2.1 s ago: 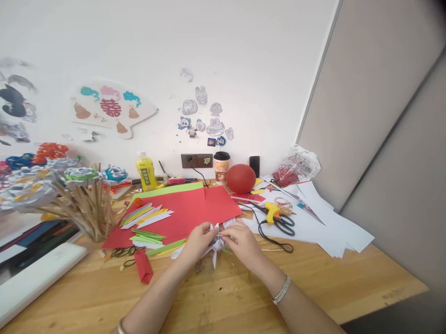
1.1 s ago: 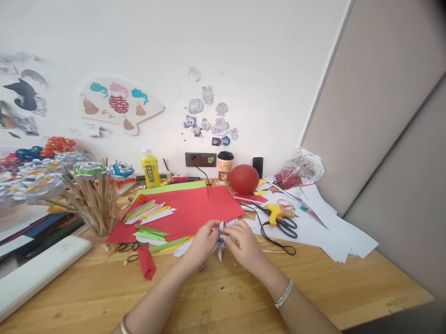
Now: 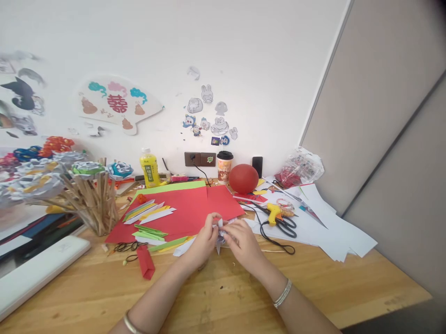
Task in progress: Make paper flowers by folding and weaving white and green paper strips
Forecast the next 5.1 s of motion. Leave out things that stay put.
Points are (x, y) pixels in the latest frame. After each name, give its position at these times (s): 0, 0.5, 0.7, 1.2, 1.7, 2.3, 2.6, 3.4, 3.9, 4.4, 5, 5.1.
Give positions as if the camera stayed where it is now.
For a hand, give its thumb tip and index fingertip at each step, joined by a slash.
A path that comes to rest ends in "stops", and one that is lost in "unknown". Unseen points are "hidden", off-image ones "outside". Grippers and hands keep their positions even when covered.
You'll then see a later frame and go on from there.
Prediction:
left hand: (219, 225)/(222, 221) (216, 231)/(221, 235) (219, 229)/(225, 232) (219, 227)/(226, 224) (219, 226)/(226, 221) (215, 226)/(224, 221) (215, 224)/(220, 219) (215, 224)/(218, 220) (221, 228)/(224, 219) (225, 231)/(227, 227) (223, 227)/(224, 227) (223, 227)/(223, 227)
right hand: (225, 235)/(219, 230) (224, 236)/(219, 236) (226, 234)/(219, 232) (227, 235)/(218, 231) (227, 237)/(220, 228) (225, 240)/(218, 229) (229, 237)/(219, 225) (228, 237)/(218, 228) (225, 237)/(222, 227) (232, 233)/(225, 226) (230, 228)/(226, 225) (231, 228)/(226, 224)

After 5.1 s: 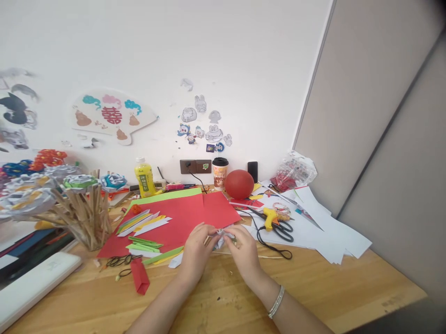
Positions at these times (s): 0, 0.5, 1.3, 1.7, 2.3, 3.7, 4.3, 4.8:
white and green woven paper flower: (220, 240) (222, 240) (224, 259) (224, 262) (223, 265) (227, 261) (223, 253) (220, 248)
left hand: (219, 234)/(219, 234) (219, 235)/(219, 235) (225, 252)/(220, 248) (224, 255)/(219, 250) (224, 258)/(216, 252) (221, 257)/(222, 251) (222, 238)/(221, 245) (219, 232)/(215, 241)
right hand: (227, 235)/(222, 232) (227, 236)/(223, 233) (223, 247)/(225, 244) (222, 254)/(225, 247) (222, 256)/(225, 249) (225, 253)/(222, 247) (224, 243)/(221, 240) (225, 241)/(218, 241)

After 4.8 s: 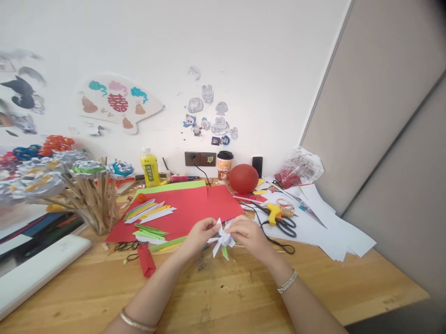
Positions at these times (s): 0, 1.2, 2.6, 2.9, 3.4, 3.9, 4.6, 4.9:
white and green woven paper flower: (224, 239) (225, 241) (225, 229) (230, 221) (227, 243) (230, 238) (227, 234) (227, 234)
left hand: (224, 223)/(219, 232) (225, 226)/(220, 234) (220, 218)/(222, 220) (221, 219)/(224, 215) (224, 224)/(223, 236) (229, 227)/(230, 224) (225, 227)/(225, 227) (226, 227)/(225, 226)
right hand: (229, 233)/(222, 233) (232, 234)/(222, 237) (229, 232)/(225, 217) (233, 225)/(233, 220) (229, 231)/(226, 225) (233, 227)/(230, 225) stops

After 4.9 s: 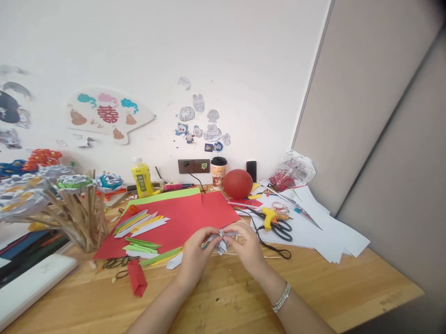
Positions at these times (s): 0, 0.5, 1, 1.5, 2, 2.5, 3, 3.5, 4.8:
white and green woven paper flower: (221, 243) (225, 247) (224, 248) (222, 262) (221, 265) (220, 261) (216, 257) (217, 253) (215, 248)
left hand: (220, 236)/(219, 235) (223, 238)/(220, 239) (223, 239)/(222, 239) (227, 250)/(221, 248) (223, 253)/(219, 248) (224, 248)/(217, 248) (222, 238)/(217, 246) (221, 234)/(217, 242) (216, 230)/(213, 239)
right hand: (225, 236)/(224, 233) (225, 240)/(225, 236) (224, 241)/(227, 238) (222, 251)/(227, 247) (220, 251)/(223, 248) (221, 253)/(220, 246) (220, 250)/(219, 248) (224, 246)/(218, 244) (224, 243)/(213, 238)

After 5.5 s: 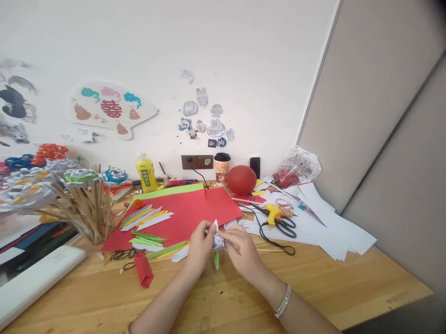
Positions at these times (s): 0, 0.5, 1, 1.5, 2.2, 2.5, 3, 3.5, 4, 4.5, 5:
right hand: (229, 240)/(215, 233) (230, 243)/(215, 239) (232, 245)/(215, 234) (232, 246)/(217, 236) (230, 249)/(215, 243) (230, 248)/(214, 238) (226, 243)/(214, 232) (225, 241)/(217, 236) (225, 239)/(219, 238) (225, 238)/(222, 245) (226, 240)/(219, 240)

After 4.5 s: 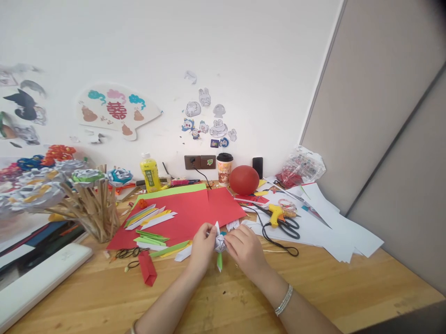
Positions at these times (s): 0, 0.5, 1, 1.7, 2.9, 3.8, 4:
white and green woven paper flower: (220, 242) (221, 243) (217, 239) (221, 239) (230, 235) (230, 226) (228, 230)
left hand: (218, 227)/(216, 234) (219, 227)/(218, 235) (215, 223)/(214, 229) (219, 226)/(218, 233) (230, 235)/(235, 224) (222, 225)/(221, 213) (222, 225)/(222, 217)
right hand: (227, 238)/(224, 245) (228, 240)/(222, 240) (224, 243)/(217, 231) (219, 244)/(220, 232) (235, 229)/(231, 223) (240, 224)/(240, 218) (238, 227)/(236, 221)

